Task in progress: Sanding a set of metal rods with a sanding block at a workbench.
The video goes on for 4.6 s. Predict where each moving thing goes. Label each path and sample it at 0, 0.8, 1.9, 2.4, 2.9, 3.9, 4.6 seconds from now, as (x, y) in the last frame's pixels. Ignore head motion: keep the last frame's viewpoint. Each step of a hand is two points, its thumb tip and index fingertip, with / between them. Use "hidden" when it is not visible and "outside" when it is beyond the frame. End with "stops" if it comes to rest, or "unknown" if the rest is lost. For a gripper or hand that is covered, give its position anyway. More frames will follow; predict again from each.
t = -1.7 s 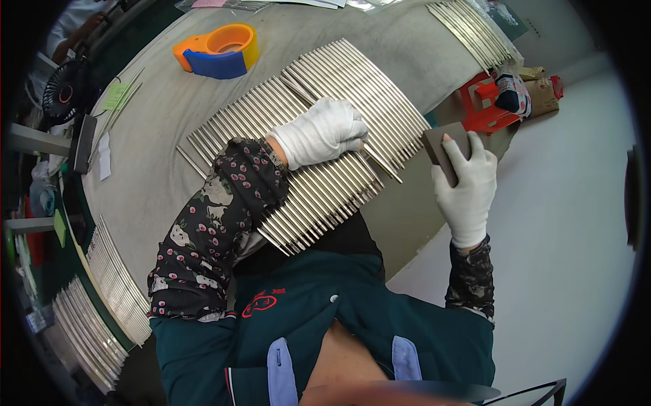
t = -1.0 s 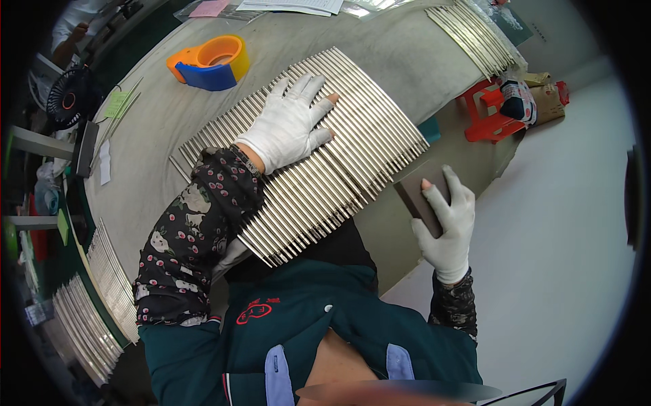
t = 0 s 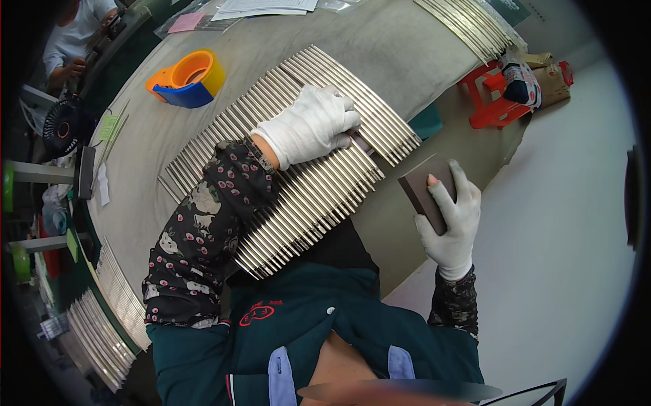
brown sanding block: (429, 190) (416, 174) (392, 157) (386, 175) (376, 184) (368, 177) (452, 168)
left hand: (348, 142)/(350, 129) (355, 148)/(355, 140) (355, 143)/(356, 134) (360, 143)/(357, 137) (360, 144)/(358, 137) (357, 144)/(354, 136) (354, 114)/(359, 80)
right hand: (422, 216)/(429, 181) (411, 202)/(418, 161) (387, 181)/(388, 147) (384, 203)/(379, 167) (381, 207)/(377, 170) (368, 207)/(362, 174) (446, 185)/(459, 153)

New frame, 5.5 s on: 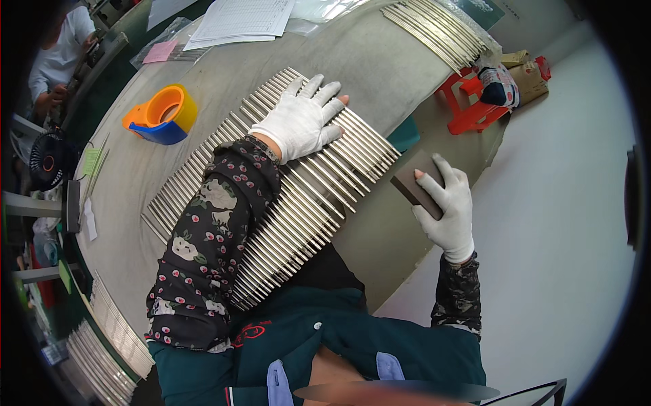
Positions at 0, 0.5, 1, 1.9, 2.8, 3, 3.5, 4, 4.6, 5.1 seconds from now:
brown sanding block: (419, 185) (400, 147) (426, 141) (433, 114) (385, 145) (415, 141) (422, 156) (444, 158) (295, 194) (366, 62)
small bunch of metal rods: (336, 122) (334, 119) (340, 117) (335, 119) (331, 121) (337, 118) (335, 120) (340, 116) (318, 127) (318, 127)
left hand: (338, 129)/(341, 96) (341, 128)/(342, 98) (348, 120)/(350, 93) (367, 120)/(362, 117) (360, 115)/(353, 115) (365, 116)/(358, 115) (364, 116)/(357, 117) (365, 149)/(367, 120) (319, 297)/(333, 246) (290, 315)/(299, 270)
right hand: (420, 206)/(419, 174) (400, 166)/(401, 136) (420, 161)/(428, 131) (428, 127)/(431, 99) (389, 171)/(381, 141) (414, 166)/(413, 132) (424, 183)/(420, 149) (443, 177)/(448, 146) (318, 221)/(290, 192) (365, 78)/(374, 51)

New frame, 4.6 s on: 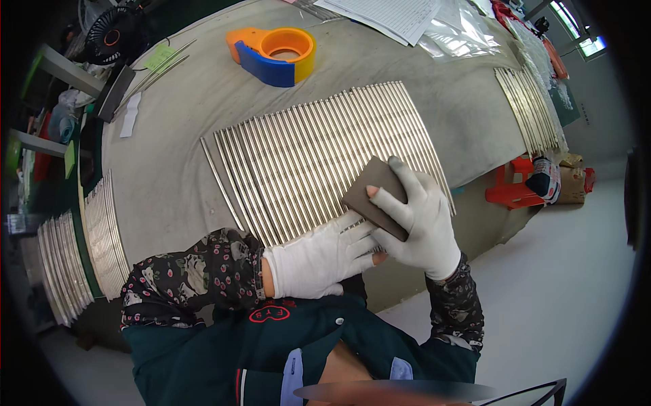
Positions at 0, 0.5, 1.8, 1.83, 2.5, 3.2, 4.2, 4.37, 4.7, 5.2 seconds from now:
brown sanding block: (376, 196) (468, 109) (469, 121) stops
large bunch of metal rods: (310, 167) (324, 175) (295, 189) (294, 190) (278, 190) (277, 192) (284, 208) (281, 206) (303, 211) (235, 92)
left hand: (340, 295)/(374, 255) (303, 301)/(338, 263) (255, 300)/(254, 245) (249, 299)/(248, 245) (217, 198)/(203, 146) (228, 158)/(215, 126) (252, 261)/(278, 259) (291, 253)/(329, 258) (334, 249)/(365, 238) (214, 117)/(207, 41)
right hand: (379, 228)/(373, 191) (461, 122)/(478, 102) (297, 244)/(295, 179) (289, 248)/(285, 184) (334, 166)/(347, 120) (248, 162)/(249, 112) (320, 259)/(305, 232) (301, 278)/(282, 254) (367, 253)/(336, 229) (238, 147)/(250, 115)

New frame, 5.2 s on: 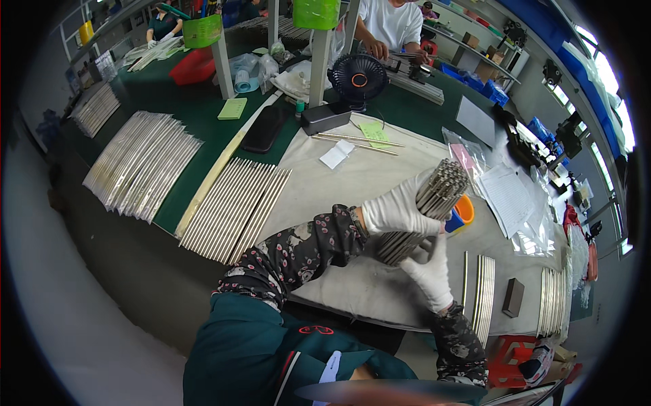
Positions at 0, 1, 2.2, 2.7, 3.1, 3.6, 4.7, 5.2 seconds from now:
large bunch of metal rods: (422, 213) (376, 268) (361, 266) stops
small bunch of metal rods: (485, 299) (485, 299) (479, 305) (438, 303) (448, 316) (482, 262) (429, 287) (437, 287)
left hand: (441, 232)/(451, 185) (401, 248)/(403, 232) (412, 315)/(435, 285) (418, 327)/(455, 310) (436, 338)/(454, 330) (482, 288)/(482, 260) (430, 296)/(449, 278) (451, 292)/(470, 277)
right hand: (406, 247)/(420, 233) (369, 291)/(371, 285) (493, 304)/(497, 311) (443, 341)/(447, 343) (474, 354)/(440, 347) (441, 298)/(449, 292) (450, 337)/(454, 330) (426, 348)/(421, 348)

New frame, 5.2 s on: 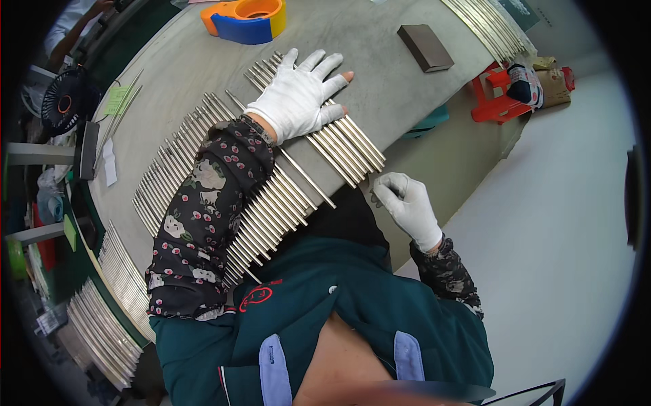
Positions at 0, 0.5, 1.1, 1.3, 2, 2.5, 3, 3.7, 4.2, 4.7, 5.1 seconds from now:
brown sanding block: (425, 48) (425, 48) (425, 48) (425, 48) (425, 48) (425, 48) (425, 48) (422, 45) (418, 161) (445, 152) (440, 156)
large bunch of metal rods: (224, 191) (224, 191) (217, 201) (230, 193) (260, 169) stops
small bunch of metal rods: (320, 118) (325, 112) (329, 108) (329, 108) (339, 105) stops
left hand: (339, 109)/(346, 72) (353, 98)/(359, 61) (242, 176)/(243, 115) (259, 161)/(259, 104) (344, 146)/(355, 96) (332, 157)/(343, 105) (359, 145)/(371, 132) (372, 149)/(370, 137) (376, 148)/(373, 136) stops
right hand: (376, 189)/(374, 191) (373, 186)/(370, 187) (363, 211)/(359, 209) (357, 213)/(353, 210) (422, 143)/(417, 142) (386, 158)/(379, 171) (383, 156)/(383, 160) (414, 53)/(443, 35) (411, 189)/(422, 145) (440, 168)/(458, 135) (431, 177)/(443, 143)

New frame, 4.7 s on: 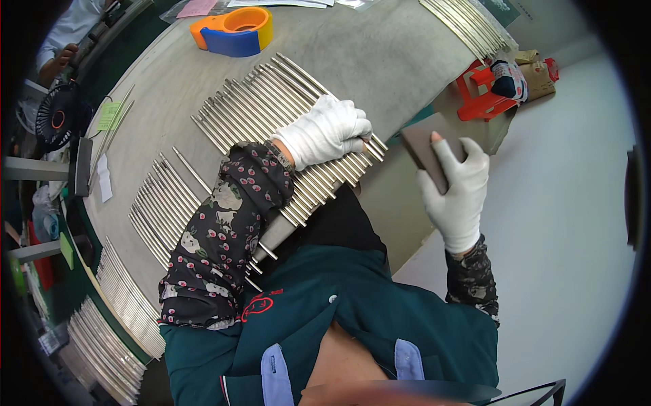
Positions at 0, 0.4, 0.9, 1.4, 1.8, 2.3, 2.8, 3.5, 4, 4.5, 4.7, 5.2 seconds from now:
brown sanding block: (431, 150) (426, 154) (435, 151) (427, 167) (406, 173) (388, 190) (386, 195) (399, 190) (399, 192) (385, 204) (379, 205) (376, 206)
large bunch of metal rods: (249, 180) (249, 180) (249, 180) (249, 180) (248, 182) (244, 183) (245, 185) (247, 185) (246, 181) (282, 147) (289, 146) (294, 149)
small bunch of metal rods: (322, 114) (321, 115) (320, 115) (319, 116) (324, 113) (335, 101) (337, 98) (341, 95) stops
left hand: (365, 150)/(360, 140) (365, 153)/(359, 142) (363, 151)/(358, 140) (361, 152)/(359, 142) (322, 133)/(333, 94) (341, 108)/(346, 72) (261, 102)/(257, 67) (300, 86)/(293, 53) (243, 183)/(248, 120) (253, 101)/(248, 64) (261, 112)/(253, 70) (272, 122)/(268, 77)
right hand: (428, 166)/(442, 132) (419, 176)/(428, 141) (422, 171)/(431, 135) (419, 194)/(424, 159) (404, 196)/(407, 164) (385, 217)/(387, 183) (384, 220)/(387, 186) (396, 215)/(402, 181) (399, 215)/(402, 184) (385, 229)/(388, 194) (379, 230)/(382, 195) (377, 233)/(380, 198)

